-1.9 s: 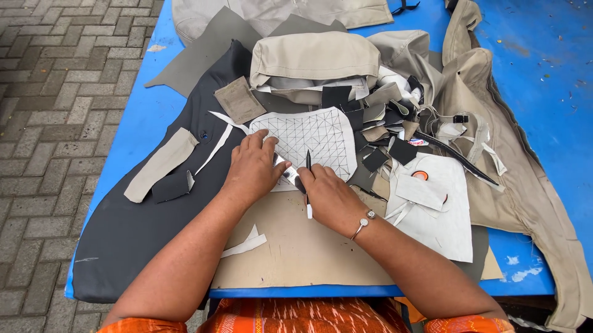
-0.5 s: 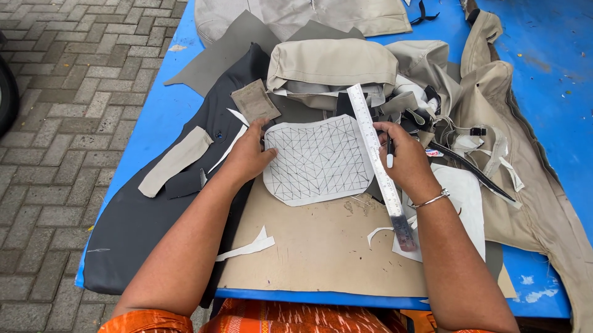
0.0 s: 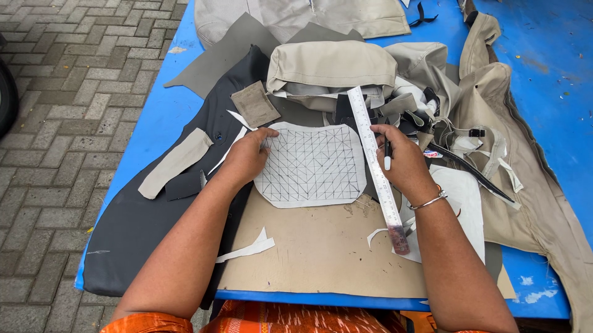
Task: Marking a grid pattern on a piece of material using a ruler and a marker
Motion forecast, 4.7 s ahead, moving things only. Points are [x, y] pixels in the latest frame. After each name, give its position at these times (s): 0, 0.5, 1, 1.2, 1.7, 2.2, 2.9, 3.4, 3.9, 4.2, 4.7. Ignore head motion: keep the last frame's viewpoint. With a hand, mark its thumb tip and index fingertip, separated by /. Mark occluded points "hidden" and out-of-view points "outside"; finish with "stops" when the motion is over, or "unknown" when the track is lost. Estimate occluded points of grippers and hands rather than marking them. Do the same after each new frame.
metal ruler: [378, 170] [372, 174] [354, 186] [342, 193] [342, 182] [365, 162] [364, 165] [375, 157] [354, 176] [345, 183] [317, 208]
black marker with white end: [387, 152] [383, 155] [361, 166] [346, 175] [355, 165] [388, 149] [384, 151] [397, 145] [370, 157] [360, 160] [315, 172]
white piece with grid pattern: [309, 165] [299, 182] [301, 186] [310, 194] [315, 193] [316, 193] [315, 203] [299, 178] [301, 185] [302, 185] [308, 186]
left hand: [263, 151]/[275, 135] [262, 146]/[280, 142] [263, 160]/[267, 131] [274, 155]/[286, 135] [285, 155]/[286, 135] [318, 225]/[325, 184] [287, 156]/[296, 152] [340, 185]/[347, 185] [325, 208]/[330, 184] [320, 186]/[318, 170] [286, 162]/[274, 141]
right hand: [382, 151]/[373, 125] [374, 156]/[364, 130] [354, 166]/[342, 142] [340, 172]/[326, 150] [346, 162]/[337, 139] [374, 145]/[372, 121] [371, 148]/[368, 123] [384, 140]/[383, 115] [358, 155]/[353, 131] [348, 162]/[342, 138] [308, 172]/[297, 157]

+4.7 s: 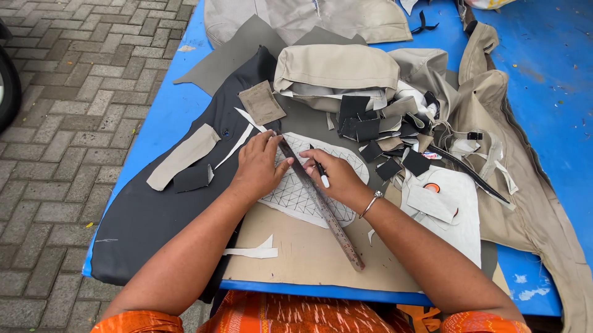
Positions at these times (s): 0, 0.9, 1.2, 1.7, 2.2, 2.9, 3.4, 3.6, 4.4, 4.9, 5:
metal ruler: [320, 203] [309, 209] [308, 210] [307, 211] [307, 212] [308, 212] [311, 209] [314, 208] [315, 208] [319, 208] [320, 208]
black marker with white end: [320, 167] [314, 139] [311, 140] [309, 141] [307, 143] [321, 139] [317, 140] [315, 141] [328, 137] stops
left hand: [291, 158]/[280, 137] [302, 175]/[285, 149] [301, 177]/[280, 143] [302, 176]/[283, 143] [302, 176]/[284, 143] [304, 176]/[286, 143] [308, 175]/[288, 141] [309, 175]/[289, 142] [310, 174]/[289, 142] [314, 174]/[296, 144] [314, 173]/[297, 143]
right hand: [312, 168]/[303, 153] [301, 139]/[300, 134] [299, 141]/[298, 138] [296, 142]/[296, 139] [295, 143]/[295, 140] [307, 140]/[306, 140] [303, 141]/[303, 140] [302, 142]/[302, 140] [315, 136]/[313, 139] stops

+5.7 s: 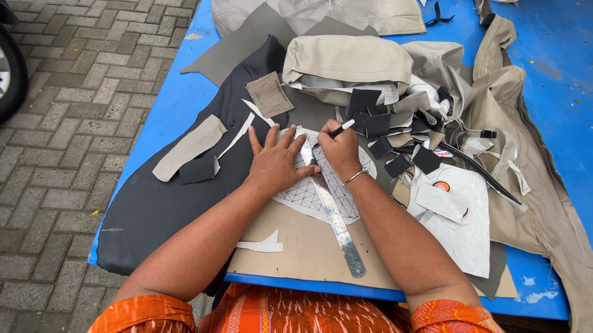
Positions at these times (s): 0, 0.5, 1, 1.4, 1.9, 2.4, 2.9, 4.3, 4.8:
metal ruler: [327, 201] [329, 200] [331, 200] [332, 201] [332, 201] [338, 200] stops
black marker with white end: [335, 132] [347, 131] [344, 141] [340, 143] [348, 147] [351, 143] [348, 144] [361, 141] [378, 131]
left hand: [322, 166]/[304, 136] [323, 166]/[307, 136] [327, 167]/[310, 135] [326, 167]/[311, 135] [326, 166]/[311, 135] [332, 167]/[316, 137] [332, 166]/[316, 136] [335, 166]/[317, 136] [324, 165]/[304, 145]
right hand: [323, 135]/[322, 139] [333, 135]/[331, 130] [329, 141]/[328, 137] [326, 144]/[327, 141] [333, 147]/[332, 148] [337, 144]/[336, 142] [334, 144]/[333, 142] [348, 141]/[346, 144] [364, 118]/[356, 109]

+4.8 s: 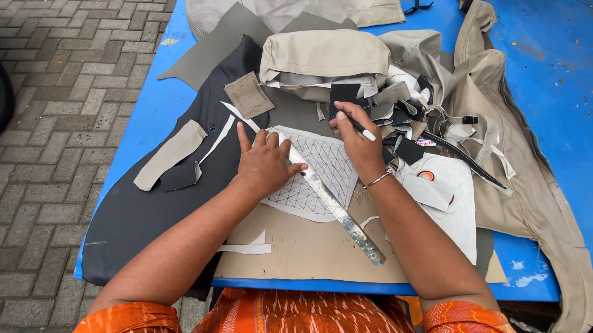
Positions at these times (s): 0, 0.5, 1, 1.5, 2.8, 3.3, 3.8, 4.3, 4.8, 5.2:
metal ruler: [328, 197] [325, 191] [325, 185] [320, 188] [316, 195] [306, 204] [303, 206] [300, 207] [304, 206] [308, 203]
black marker with white end: [357, 125] [344, 140] [335, 145] [324, 146] [324, 152] [322, 147] [318, 149] [315, 150] [312, 150] [311, 152]
left hand: [307, 163]/[288, 144] [318, 208]/[307, 176] [309, 191]/[303, 169] [307, 192]/[304, 169] [300, 191]/[302, 173] [293, 173]/[293, 159] [288, 172]/[283, 151] [287, 171]/[283, 151] [290, 170]/[283, 150] [292, 169]/[284, 151]
right hand: [342, 113]/[334, 105] [329, 133]/[322, 132] [320, 143]/[315, 137] [309, 148]/[308, 145] [310, 152]/[309, 151] [308, 147]/[307, 140] [306, 149]/[303, 145] [305, 150]/[302, 146] stops

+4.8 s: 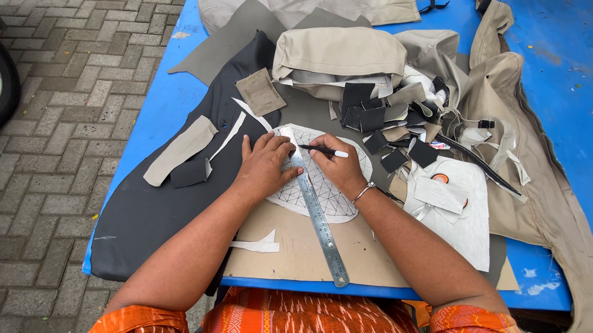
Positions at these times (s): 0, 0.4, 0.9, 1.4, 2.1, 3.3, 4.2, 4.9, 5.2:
metal ruler: [313, 206] [317, 204] [318, 204] [310, 206] [311, 205] [328, 213] [334, 211] stops
black marker with white end: [324, 150] [323, 152] [329, 155] [319, 151] [315, 151] [348, 149] [340, 156] [343, 159] [356, 153]
left hand: [300, 169]/[294, 149] [303, 169]/[295, 150] [303, 168]/[295, 151] [296, 170]/[287, 153] [296, 170]/[287, 153] [313, 177]/[308, 157] [316, 174]/[311, 155] stops
right hand: [313, 151]/[311, 145] [312, 151]/[310, 147] [317, 154]/[315, 152] [309, 150]/[303, 143] [306, 152]/[303, 144] [332, 150]/[330, 143] [326, 154]/[324, 149] [329, 157]/[327, 155] [340, 153]/[337, 151]

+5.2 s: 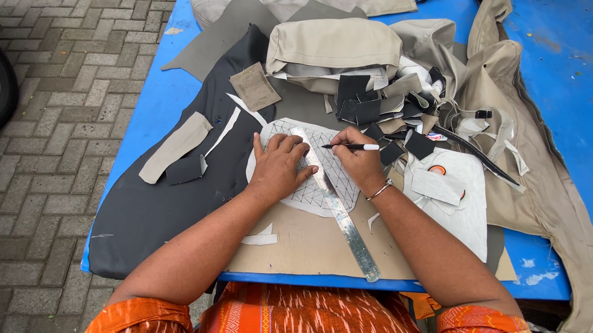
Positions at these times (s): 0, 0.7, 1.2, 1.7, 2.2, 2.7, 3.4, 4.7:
metal ruler: [335, 203] [331, 207] [333, 198] [338, 188] [355, 147] [369, 134] [360, 141] [326, 178]
black marker with white end: [351, 146] [355, 146] [318, 183] [332, 172] [371, 140] [388, 133] [377, 136] [354, 139]
white piece with grid pattern: [304, 167] [304, 167] [311, 165] [311, 169] [310, 191] [314, 179] [303, 178] [292, 169]
left hand: [314, 168]/[308, 150] [306, 174]/[300, 159] [282, 167]/[269, 144] [273, 173]/[260, 139] [270, 150]/[284, 145] [305, 159]/[289, 123] [279, 141]/[298, 127] [316, 178]/[308, 159]
right hand: [336, 147]/[332, 144] [333, 133]/[326, 129] [322, 189]/[316, 177] [331, 177]/[321, 159] [355, 135]/[361, 117] [372, 124]/[383, 104] [361, 131]/[369, 110] [337, 139]/[331, 133]

